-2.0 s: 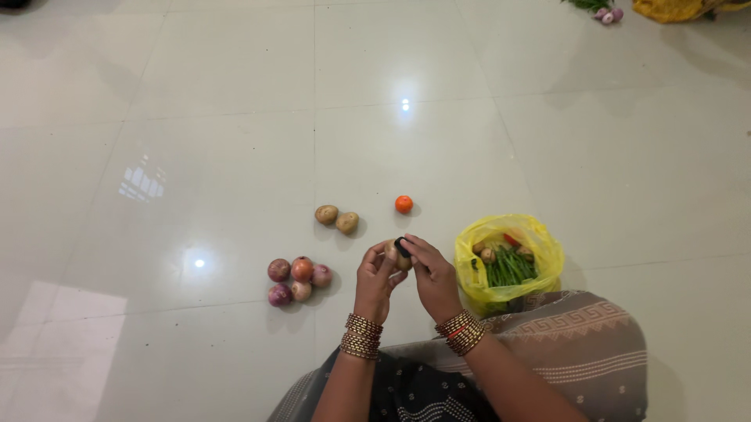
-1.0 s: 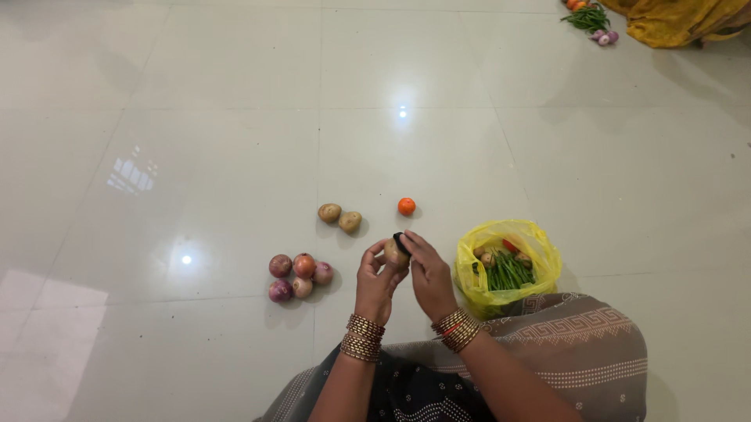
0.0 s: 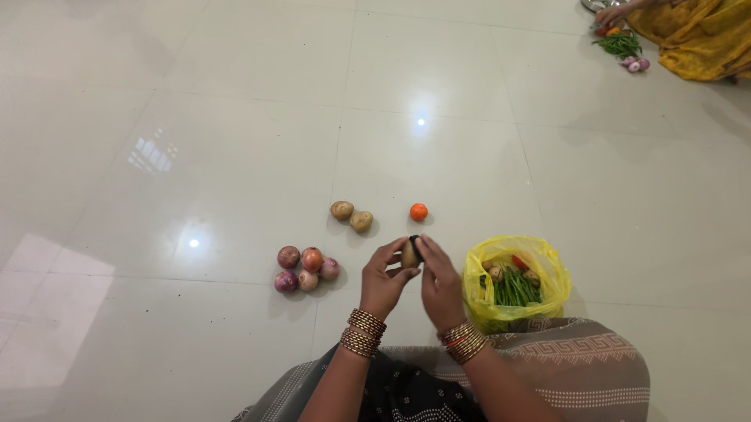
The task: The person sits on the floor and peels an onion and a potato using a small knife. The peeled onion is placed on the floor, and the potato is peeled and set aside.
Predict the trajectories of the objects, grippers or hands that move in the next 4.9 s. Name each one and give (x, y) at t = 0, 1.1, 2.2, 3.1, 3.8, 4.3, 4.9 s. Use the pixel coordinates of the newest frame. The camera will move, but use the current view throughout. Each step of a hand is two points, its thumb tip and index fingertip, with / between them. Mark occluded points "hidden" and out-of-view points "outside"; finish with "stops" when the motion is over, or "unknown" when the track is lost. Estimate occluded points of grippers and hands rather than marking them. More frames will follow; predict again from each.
light brown potato: (411, 253) (398, 249) (405, 258) (394, 249) (391, 251) (398, 253) (401, 255)
small dark scrub pad: (417, 247) (404, 248) (411, 248) (397, 252) (395, 250) (406, 247) (408, 245)
left hand: (416, 272)/(407, 238) (403, 255)/(395, 232) (401, 260)/(406, 246) (385, 250)/(392, 238) (385, 252)/(391, 239) (388, 253)/(393, 240) (396, 256)/(398, 240)
right hand: (428, 264)/(420, 239) (416, 268)/(407, 244) (421, 260)/(411, 240) (410, 269)/(398, 248) (408, 269)/(397, 248) (416, 261)/(407, 239) (418, 256)/(410, 237)

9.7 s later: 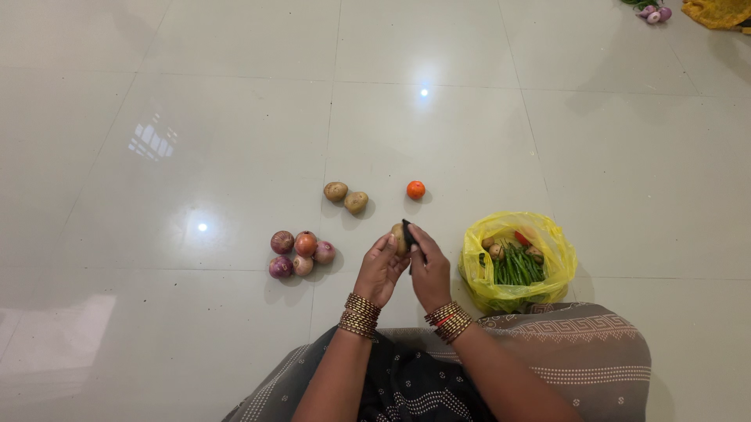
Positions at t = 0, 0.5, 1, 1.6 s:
left hand: (390, 236)/(403, 233) (408, 248)/(413, 235) (388, 240)/(390, 226) (385, 236)/(393, 224)
right hand: (413, 248)/(411, 228) (427, 236)/(417, 227) (409, 250)/(401, 234) (411, 248)/(403, 230)

